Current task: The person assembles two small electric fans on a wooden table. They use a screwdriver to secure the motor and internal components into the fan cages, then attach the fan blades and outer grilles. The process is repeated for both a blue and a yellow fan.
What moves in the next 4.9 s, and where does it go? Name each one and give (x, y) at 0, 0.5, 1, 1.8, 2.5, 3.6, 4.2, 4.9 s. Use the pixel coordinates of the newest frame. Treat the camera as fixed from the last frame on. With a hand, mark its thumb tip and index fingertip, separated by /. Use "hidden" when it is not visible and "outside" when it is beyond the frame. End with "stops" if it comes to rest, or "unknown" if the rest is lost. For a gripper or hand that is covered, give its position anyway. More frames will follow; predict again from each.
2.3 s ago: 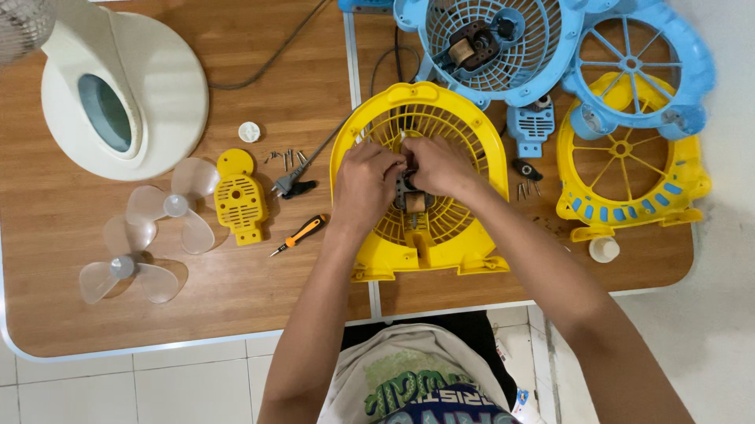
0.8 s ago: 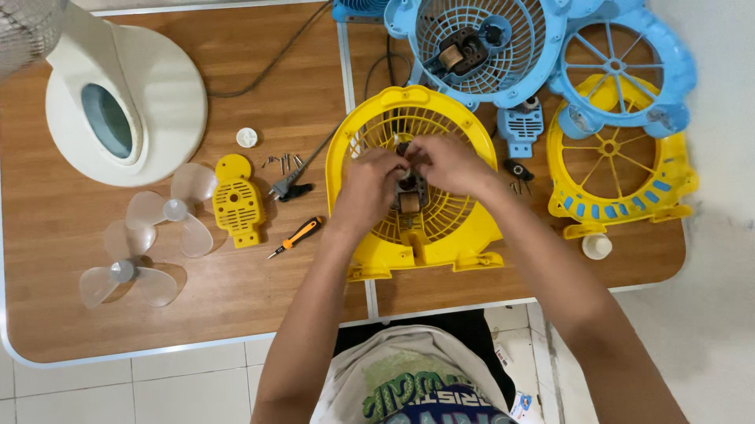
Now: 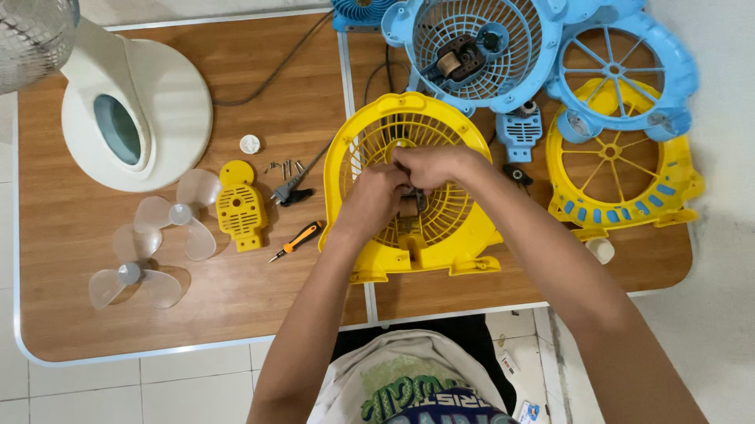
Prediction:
left hand: (404, 187)/(409, 183) (388, 191)/(396, 174) (401, 196)/(402, 177) (404, 202)/(412, 176) (406, 203)/(409, 190) (401, 201)/(409, 192) (402, 200)/(409, 189) (407, 202)/(408, 190)
right hand: (410, 177)/(400, 170) (420, 180)/(395, 168) (418, 183)/(397, 169) (422, 186)/(398, 168) (417, 191)/(394, 170) stops

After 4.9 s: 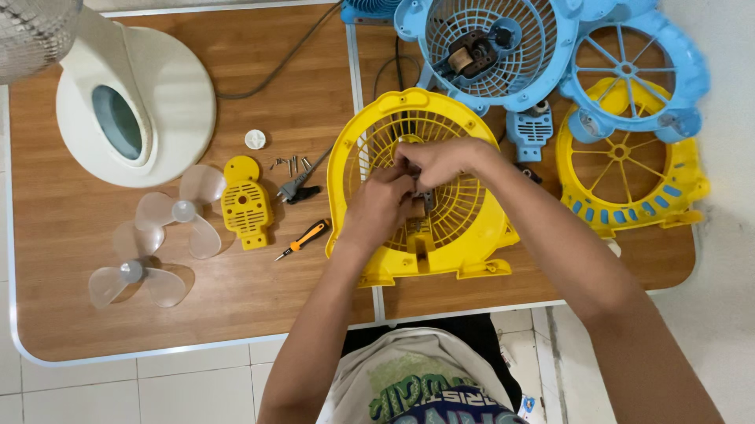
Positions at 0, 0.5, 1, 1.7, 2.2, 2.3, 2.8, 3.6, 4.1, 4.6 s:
silver cylindrical rotor: hidden hidden hidden (400, 174) (394, 167) (392, 164) (387, 162) (388, 168) (382, 162) (398, 170)
left hand: (411, 201)/(411, 188) (410, 204)/(409, 191) (407, 204)/(408, 194) (399, 190)/(394, 180) (394, 180)/(387, 173) (393, 177)/(386, 172) (388, 175)/(380, 169) (390, 181)/(382, 176) (385, 173)/(377, 172) (397, 183)/(392, 176)
right hand: (418, 195)/(401, 168) (413, 182)/(399, 164) (419, 179)/(405, 167) (426, 183)/(401, 168) (412, 188)/(394, 164) (416, 189)/(395, 161) (413, 187)/(403, 170) (416, 189)/(414, 177) (418, 186)/(414, 179) (427, 184)/(413, 169)

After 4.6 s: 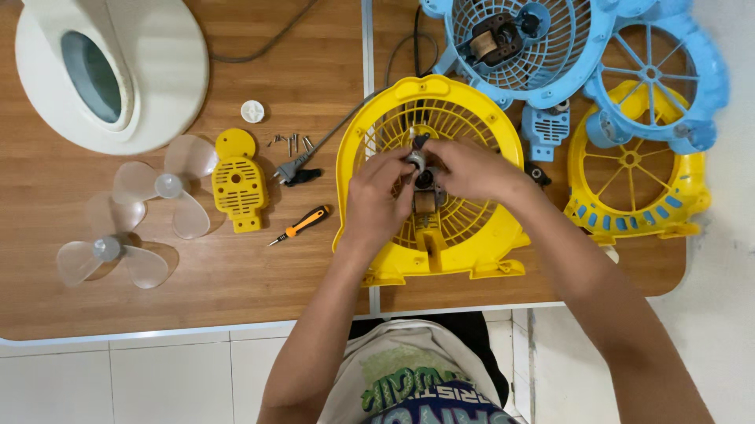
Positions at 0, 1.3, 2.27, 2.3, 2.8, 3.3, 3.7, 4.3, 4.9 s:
silver cylindrical rotor: (415, 161) (403, 159) (424, 173) (424, 173) (434, 180) (426, 179) stops
left hand: (413, 175)/(409, 168) (401, 169)/(398, 161) (431, 201)/(430, 188) (431, 200)/(431, 187) (427, 202)/(426, 179) (414, 190)/(416, 162) (427, 188)/(420, 160) (427, 193)/(423, 154) (421, 194)/(422, 166)
right hand: (440, 176)/(426, 159) (432, 178)/(427, 166) (434, 163)/(412, 163) (433, 163)/(412, 162) (434, 165)/(412, 163) (431, 170)/(412, 153) (429, 173)/(413, 149) (434, 176)/(417, 145) (442, 175)/(425, 162)

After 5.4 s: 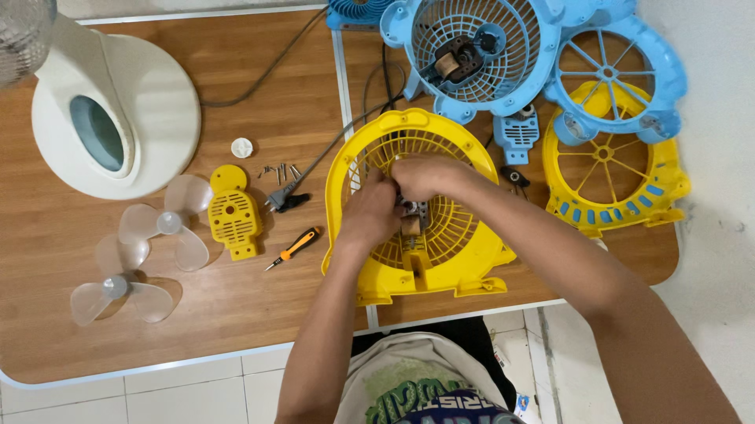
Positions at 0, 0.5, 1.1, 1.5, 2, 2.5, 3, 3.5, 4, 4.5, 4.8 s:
silver cylindrical rotor: (407, 204) (409, 207) (412, 209) hidden hidden hidden (401, 200) (388, 187) (390, 187) (413, 203) (417, 204)
left hand: (401, 216)/(395, 194) (400, 216)/(398, 195) (409, 219)/(404, 191) (413, 219)/(410, 209) (408, 219)/(408, 205) (409, 216)/(409, 208) (398, 210)/(394, 204) (387, 195)/(382, 187) (390, 197)/(383, 187) (407, 212)/(408, 205) (409, 209)/(411, 202)
right hand: (411, 194)/(410, 191) (416, 199)/(419, 204) (420, 195)/(415, 196) (416, 198)/(415, 198) (410, 192)/(408, 197) (409, 200)/(408, 203) (421, 199)/(415, 197) (417, 198)/(411, 190) (415, 199)/(410, 188) (422, 189)/(404, 187) (417, 188)/(404, 187)

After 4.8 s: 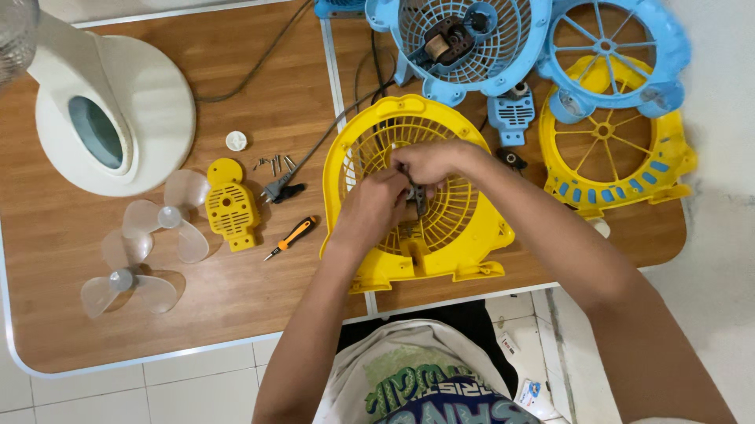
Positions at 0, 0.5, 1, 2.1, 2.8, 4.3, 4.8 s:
yellow fan cage: (413, 193) (412, 194) (413, 194) (413, 193) (415, 185) (414, 186) (393, 179)
silver cylindrical rotor: (409, 191) (410, 191) (406, 193) (406, 192) (408, 184) (409, 184) (388, 179)
motor stator with copper coil: (412, 204) (411, 204) (409, 204) (409, 205) (410, 197) (410, 197) (390, 191)
left hand: (402, 196)/(404, 189) (410, 206)/(405, 189) (403, 200)/(400, 180) (401, 204)/(407, 179) (395, 183)/(400, 161) (350, 187)/(336, 147) (321, 182)/(308, 139)
right hand: (413, 175)/(399, 175) (411, 176)/(399, 177) (417, 179)/(397, 172) (409, 187)/(387, 164) (415, 181)/(396, 159) (470, 180)/(468, 142) (458, 161)/(444, 134)

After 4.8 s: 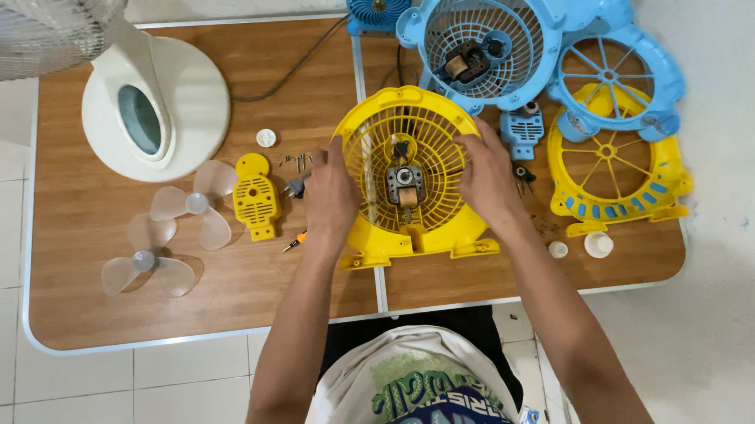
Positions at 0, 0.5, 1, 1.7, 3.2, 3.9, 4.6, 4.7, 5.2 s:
black motor bracket: (297, 193) (297, 193) (308, 189) (323, 184) (402, 149) (409, 168) (409, 171) stops
left hand: (342, 178)/(334, 137) (342, 167)/(338, 126) (320, 159)/(307, 132) (306, 193)/(309, 188) (393, 160)/(396, 141) (399, 172)/(403, 155) (397, 171)/(402, 159) (396, 171)/(401, 160) (383, 177)/(394, 163)
right hand: (471, 165)/(458, 139) (466, 159)/(458, 133) (399, 158)/(392, 140) (349, 184)/(341, 166) (412, 159)/(407, 142) (421, 170)/(419, 153) (420, 174)/(419, 159) stops

